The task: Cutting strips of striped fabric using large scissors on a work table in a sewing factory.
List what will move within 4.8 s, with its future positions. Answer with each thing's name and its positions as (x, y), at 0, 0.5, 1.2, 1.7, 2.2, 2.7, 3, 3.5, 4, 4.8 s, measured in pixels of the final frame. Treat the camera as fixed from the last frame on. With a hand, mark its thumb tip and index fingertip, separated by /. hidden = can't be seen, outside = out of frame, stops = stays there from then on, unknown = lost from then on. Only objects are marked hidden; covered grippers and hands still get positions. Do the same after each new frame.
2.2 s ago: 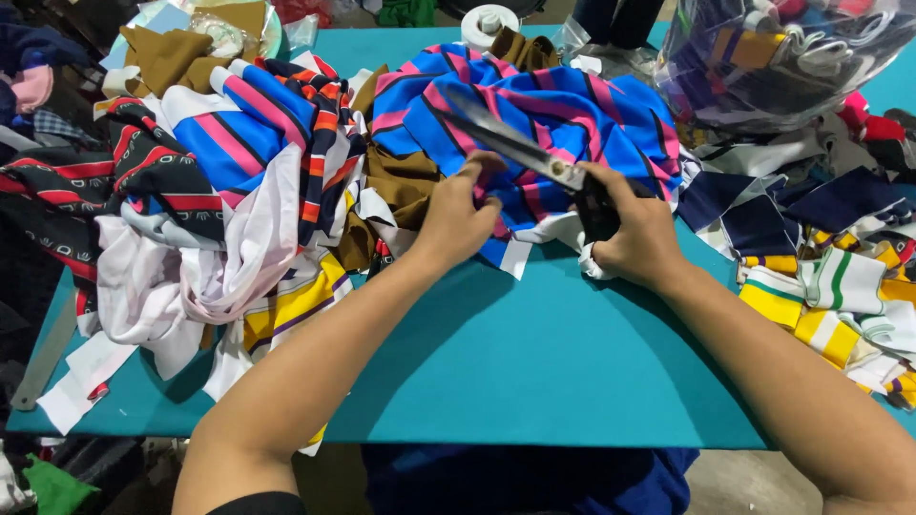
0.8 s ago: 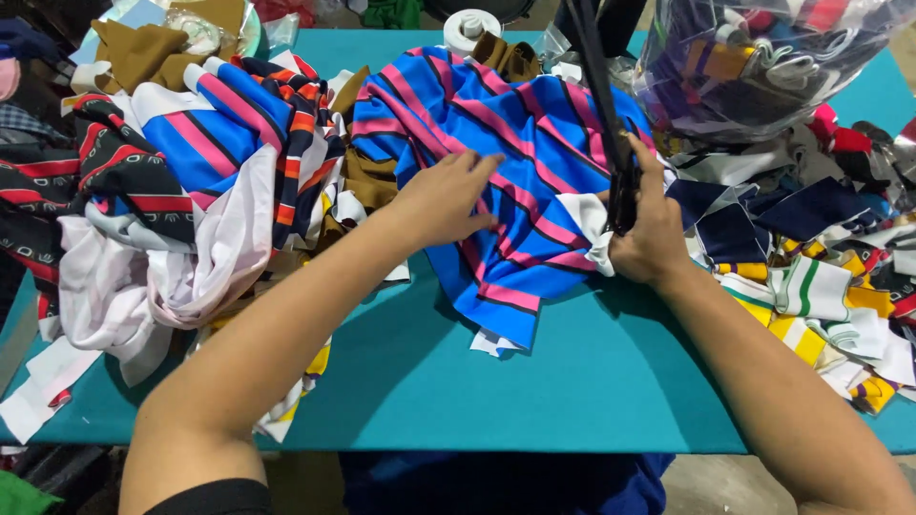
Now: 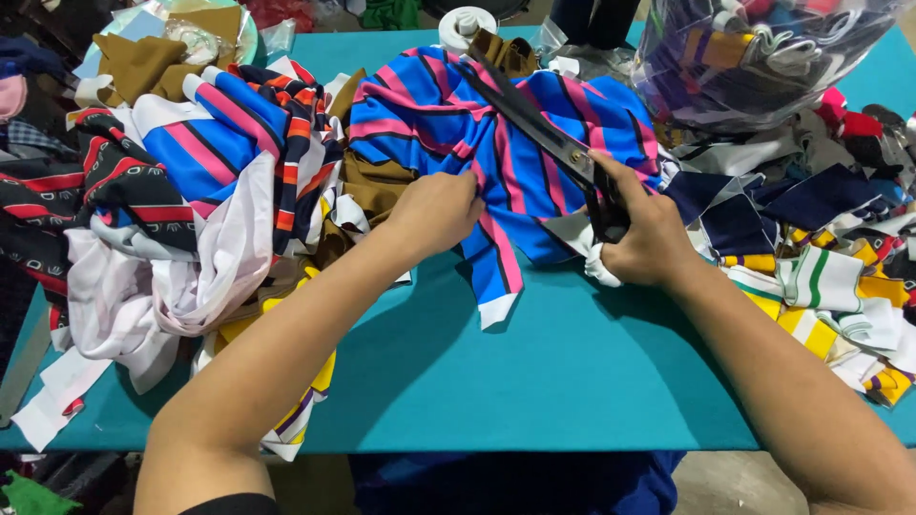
large black scissors: (575, 157) (606, 132) (588, 145) (610, 131) (615, 126) (608, 129) (606, 124) (598, 133) stops
left hand: (478, 200)/(465, 201) (501, 199)/(509, 146) (484, 179)/(484, 127) (491, 216)/(517, 149) (496, 220)/(530, 157) (500, 210)/(526, 159) (535, 235)/(524, 159) (543, 241)/(568, 198) (496, 201)/(528, 179) (513, 176)/(545, 168)
right hand: (592, 235)/(590, 150) (607, 212)/(624, 132) (575, 227)/(592, 141) (587, 211)/(617, 136) (591, 203)/(627, 127) (591, 207)/(624, 131) (595, 206)/(627, 127) (609, 219)/(617, 131) stops

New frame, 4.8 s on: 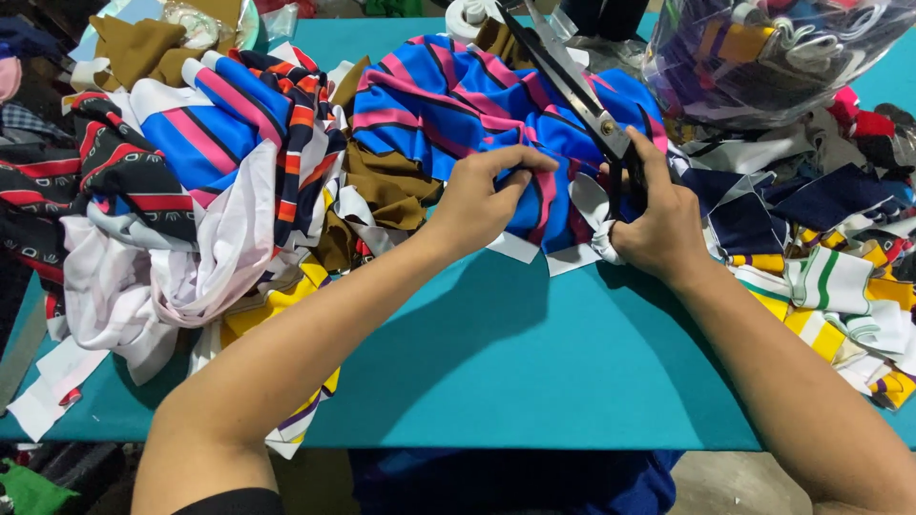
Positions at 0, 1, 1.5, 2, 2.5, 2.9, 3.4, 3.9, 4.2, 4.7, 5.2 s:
large black scissors: (607, 130) (599, 169) (574, 209) (582, 231) (565, 230) (539, 224) (528, 233) (533, 232) (533, 232) (532, 227) (525, 229)
left hand: (522, 172)/(556, 164) (490, 163)/(504, 134) (464, 147)/(463, 102) (464, 145)/(443, 86) (467, 145)/(445, 85) (470, 149)/(462, 104) (474, 153)/(464, 97) (489, 165)/(462, 91) stops
right hand: (614, 216)/(625, 131) (598, 231)/(588, 201) (648, 252)/(576, 225) (666, 256)/(616, 272) (613, 251)/(595, 300) (606, 277)/(537, 261) (606, 291)/(527, 259) (604, 291)/(534, 269) (602, 305)/(530, 266) (590, 290)/(527, 262) (555, 299)/(521, 267)

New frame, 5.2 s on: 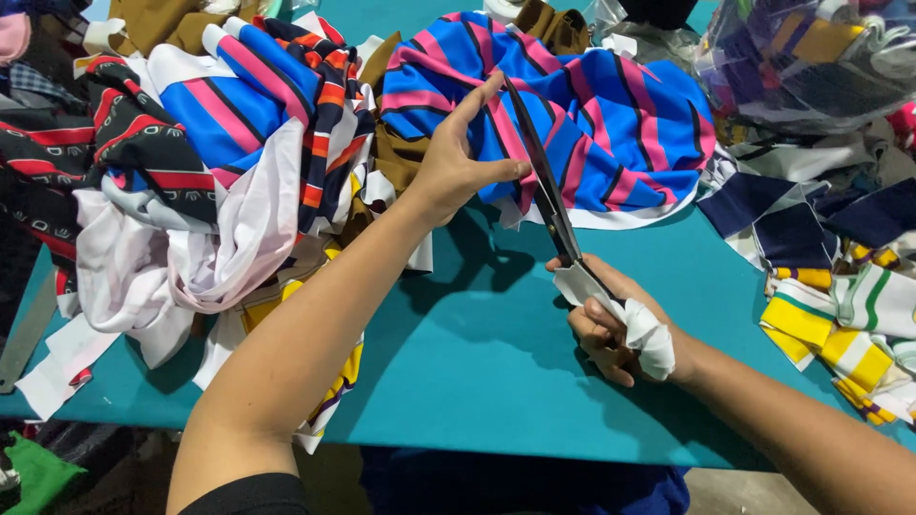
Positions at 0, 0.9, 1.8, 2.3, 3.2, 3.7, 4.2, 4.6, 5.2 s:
left hand: (529, 166)/(503, 75) (516, 136)/(505, 76) (526, 156)/(514, 86) (528, 161)/(517, 88) (526, 152)/(514, 84) (528, 158)/(513, 80) (532, 158)/(509, 73) (525, 142)/(507, 72) (534, 160)/(511, 74)
right hand: (589, 306)/(551, 268) (571, 319)/(546, 273) (579, 316)/(548, 273) (590, 315)/(555, 275) (570, 326)/(547, 273) (586, 311)/(552, 273) (566, 316)/(549, 273) stops

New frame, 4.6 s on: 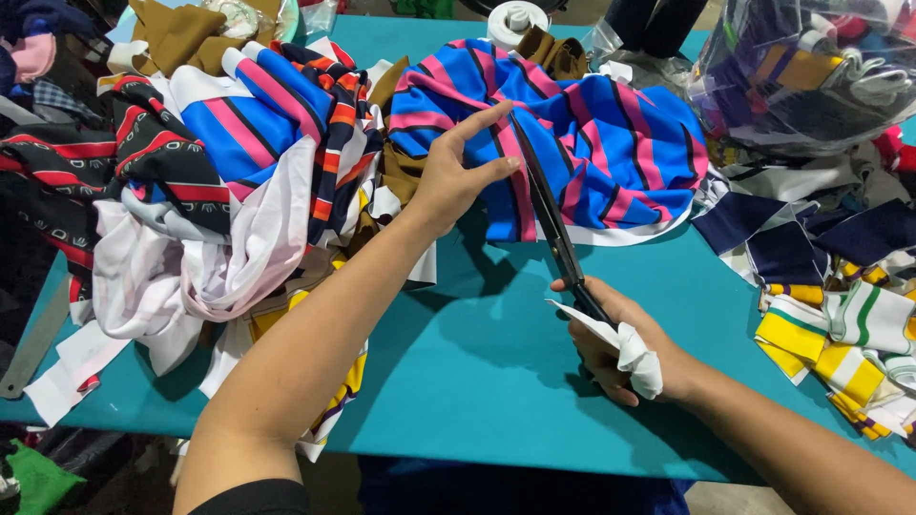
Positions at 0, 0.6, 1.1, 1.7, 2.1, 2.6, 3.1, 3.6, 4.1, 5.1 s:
large black scissors: (560, 246) (562, 244) (611, 258) (738, 156) (655, 137) (653, 137) (714, 128) (623, 155) (732, 121) (689, 133)
blue fabric with pink and black stripes: (551, 140) (551, 140) (544, 144) (542, 142) (540, 142) (548, 149) (548, 154) (560, 152) (552, 164) (542, 174)
left hand: (527, 160)/(511, 95) (536, 177)/(515, 96) (465, 125)/(485, 112) (490, 141)/(497, 114) (497, 153)/(506, 118) (515, 173)/(534, 145) (559, 225)/(576, 176) (576, 246)/(584, 220) (596, 286)/(610, 277) (490, 116)/(480, 105)
right hand: (569, 329)/(546, 288) (570, 328)/(550, 283) (646, 330)/(623, 267) (745, 274)/(773, 180) (637, 232)/(666, 148) (656, 219)/(681, 142) (687, 211)/(737, 137) (651, 220)/(651, 147) (671, 188)/(732, 133) (661, 206)/(706, 142)

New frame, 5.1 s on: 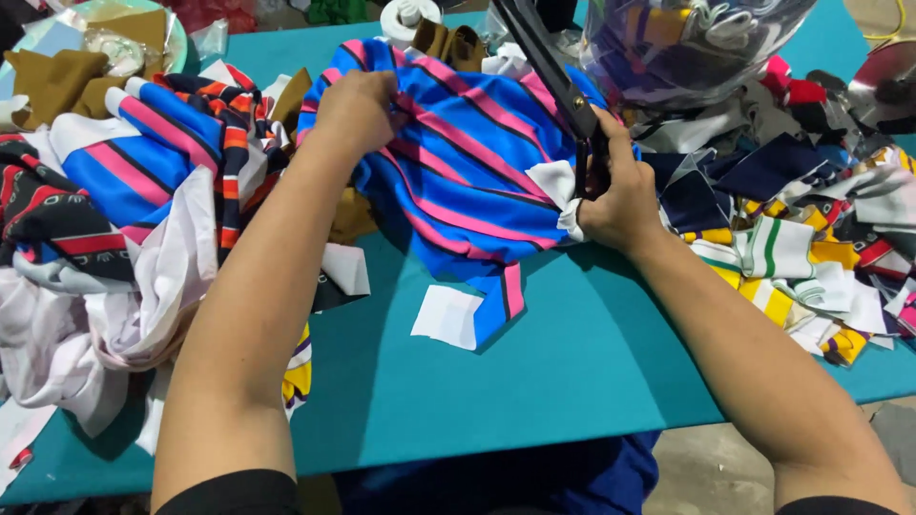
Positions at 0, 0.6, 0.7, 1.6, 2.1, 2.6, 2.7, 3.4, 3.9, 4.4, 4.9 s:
large black scissors: (575, 104) (600, 91) (604, 87) (612, 81) (543, 131) (549, 116) (552, 113) (542, 117) (536, 126) (536, 124) (552, 165)
blue fabric with pink and black stripes: (461, 164) (492, 151) (492, 151) (482, 142) (474, 143) (475, 142) (475, 143) (475, 138) stops
left hand: (397, 116)/(385, 107) (485, 66)/(487, 43) (456, 105)/(433, 111) (410, 171)/(390, 181) (445, 200)/(462, 189) (441, 210)/(476, 192) (440, 224)/(484, 185) (459, 205)/(485, 176) (446, 191)/(476, 165) (429, 180)/(457, 162) (441, 180)/(460, 166)
right hand: (566, 179)/(592, 111) (580, 167)/(614, 97) (589, 165)/(617, 96) (602, 155)/(633, 91) (542, 203)/(557, 131) (534, 191)/(561, 124) (535, 190)/(561, 123) (534, 193)/(554, 126) (543, 206)/(551, 129) (542, 208)/(552, 123) (568, 223)/(538, 174)

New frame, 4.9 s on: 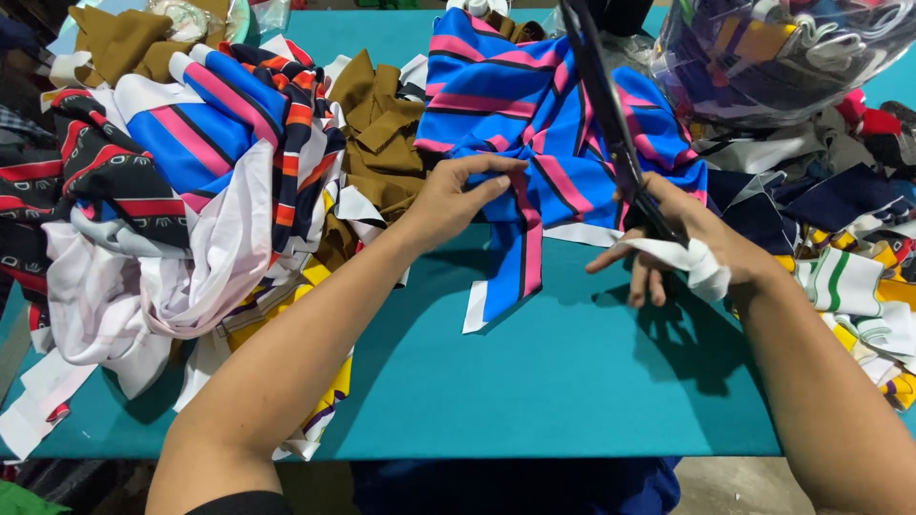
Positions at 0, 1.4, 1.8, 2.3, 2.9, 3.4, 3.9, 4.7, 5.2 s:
large black scissors: (630, 175) (620, 225) (600, 238) (585, 232) (553, 226) (534, 225) stops
left hand: (503, 178)/(524, 166) (472, 144)/(466, 97) (484, 153)/(469, 98) (484, 157)/(468, 102) (494, 160)/(469, 91) (500, 171)/(474, 97) (503, 177)/(467, 93) (485, 146)/(459, 88) (492, 168)/(460, 88)
right hand: (644, 238)/(609, 183) (688, 244)/(650, 326) (690, 249)/(662, 325) (683, 251)/(638, 296) (630, 272)/(562, 345) (596, 289)/(534, 245) (578, 290)/(530, 256) (539, 318)/(526, 297) (547, 307)/(529, 275)

